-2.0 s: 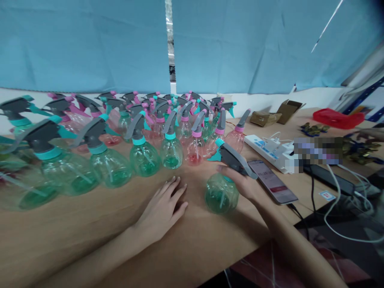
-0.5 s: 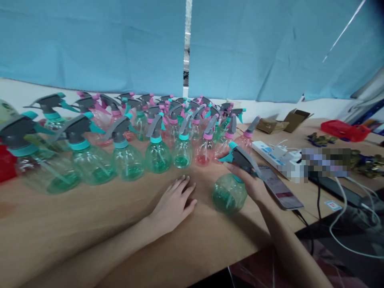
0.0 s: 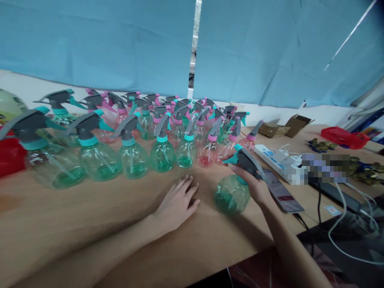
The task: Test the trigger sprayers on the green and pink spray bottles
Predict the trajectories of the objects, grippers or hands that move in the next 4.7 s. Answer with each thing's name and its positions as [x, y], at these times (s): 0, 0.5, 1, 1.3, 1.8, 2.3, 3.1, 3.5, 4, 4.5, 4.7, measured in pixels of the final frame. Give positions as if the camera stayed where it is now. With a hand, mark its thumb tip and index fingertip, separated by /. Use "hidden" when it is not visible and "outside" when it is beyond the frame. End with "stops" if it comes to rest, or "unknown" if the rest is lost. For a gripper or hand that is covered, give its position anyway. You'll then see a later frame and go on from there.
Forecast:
green spray bottle: [233, 189] [225, 197] [219, 198] [216, 199] [215, 200] [215, 200] [211, 194] stops
right hand: [231, 168]/[227, 163] [220, 171]/[215, 167] [216, 170]/[213, 177] [213, 174]/[210, 177] [212, 176]/[205, 167] [212, 178]/[208, 177] [210, 169]/[206, 173] [210, 167]/[206, 170] [211, 168]/[207, 170] [211, 168]/[207, 166] [210, 168]/[207, 165]

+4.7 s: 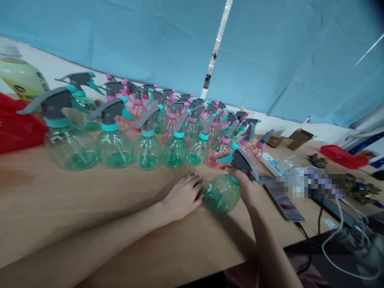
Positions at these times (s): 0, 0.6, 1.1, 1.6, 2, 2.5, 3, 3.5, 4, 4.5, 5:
green spray bottle: [224, 190] [225, 189] [225, 189] [225, 188] [225, 188] [225, 188] [223, 191] [190, 198] [50, 227] outside outside
green spray bottle: [68, 142] [68, 142] [68, 142] [68, 142] [68, 142] [68, 142] [68, 142] [68, 142] [68, 142] [68, 142] [62, 154]
left hand: [203, 195]/[204, 184] [203, 195]/[204, 184] [203, 195]/[204, 184] [202, 195]/[204, 184] [202, 195]/[204, 183] [202, 193]/[204, 182] [210, 213]/[215, 180] [193, 224]/[185, 181] [85, 245]/[66, 197] outside [14, 171]/outside
right hand: [227, 167]/[222, 164] [227, 165]/[224, 164] [226, 167]/[224, 166] [227, 163]/[221, 163] [228, 161]/[225, 167] [228, 164]/[223, 160] [227, 164]/[222, 160] [186, 170]/[183, 160] [7, 190]/[28, 169] outside/[40, 145] [30, 144]/[74, 126]

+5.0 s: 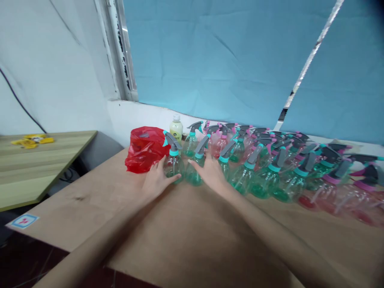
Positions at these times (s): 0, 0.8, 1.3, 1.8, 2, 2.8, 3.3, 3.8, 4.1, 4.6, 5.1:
green spray bottle: [196, 167] [207, 196] [265, 218] [311, 221] [305, 218] [307, 204] [311, 203] stops
left hand: [180, 174]/[167, 156] [201, 204]/[193, 179] [278, 240]/[260, 205] [328, 248]/[296, 207] [306, 246]/[285, 202] [286, 233]/[271, 203] [284, 230]/[269, 203] stops
right hand: [193, 160]/[204, 150] [206, 192]/[205, 180] [274, 211]/[273, 198] [322, 193]/[312, 184] [316, 193]/[307, 183] [309, 184]/[297, 174] [309, 177]/[300, 176] [310, 177]/[301, 179] [310, 179]/[299, 175] [308, 180]/[300, 176] [309, 182]/[299, 169]

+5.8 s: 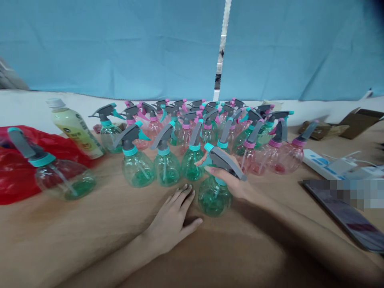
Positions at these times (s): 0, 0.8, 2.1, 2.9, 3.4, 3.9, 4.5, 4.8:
right hand: [207, 168]/[201, 164] [207, 169]/[201, 165] [207, 169]/[202, 164] [206, 169]/[207, 171] [206, 171]/[205, 172] [205, 173]/[199, 164] [207, 174]/[197, 160] [206, 175]/[196, 167]

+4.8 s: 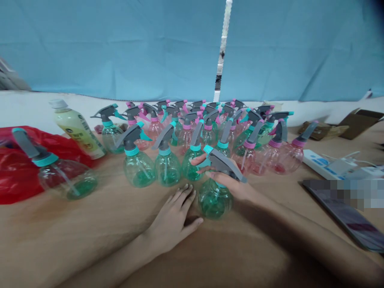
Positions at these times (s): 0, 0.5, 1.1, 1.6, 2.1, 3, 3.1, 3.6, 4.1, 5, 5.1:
green spray bottle: [215, 194] [215, 195] [217, 195] [217, 195] [216, 195] [216, 195] [216, 195] [217, 195] [218, 196] [178, 215] [161, 219]
right hand: [207, 174]/[197, 167] [201, 181]/[197, 167] [204, 172]/[203, 172] [205, 171]/[207, 174] [205, 173]/[201, 165] [204, 174]/[201, 165] [204, 173]/[201, 165] [205, 172]/[202, 170] [206, 173]/[204, 173] [155, 195]/[152, 178] [127, 203]/[125, 185]

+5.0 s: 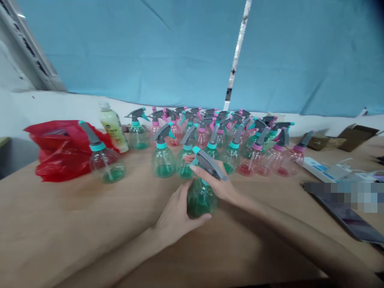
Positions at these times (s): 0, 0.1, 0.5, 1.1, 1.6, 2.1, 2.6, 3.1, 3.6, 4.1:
green spray bottle: [202, 194] [189, 195] [131, 189] [136, 165] [135, 162] [135, 158] stops
green spray bottle: [163, 158] [163, 158] [163, 158] [162, 159] [163, 159] [161, 168] [184, 190] [229, 192] [248, 191] [250, 188]
left hand: [207, 213]/[194, 180] [195, 215]/[179, 181] [142, 201]/[125, 177] [141, 176]/[123, 161] [140, 171]/[117, 155] [142, 184]/[125, 162] [190, 210]/[177, 176] [245, 212]/[222, 183] [247, 221]/[231, 181] [238, 217]/[226, 187]
right hand: [192, 170]/[186, 160] [173, 174]/[168, 163] [131, 190]/[137, 168] [158, 157]/[169, 143] [152, 156]/[167, 143] [151, 170]/[158, 157] [186, 207]/[177, 180] [230, 171]/[230, 160] [250, 168]/[242, 159] [249, 168]/[238, 159]

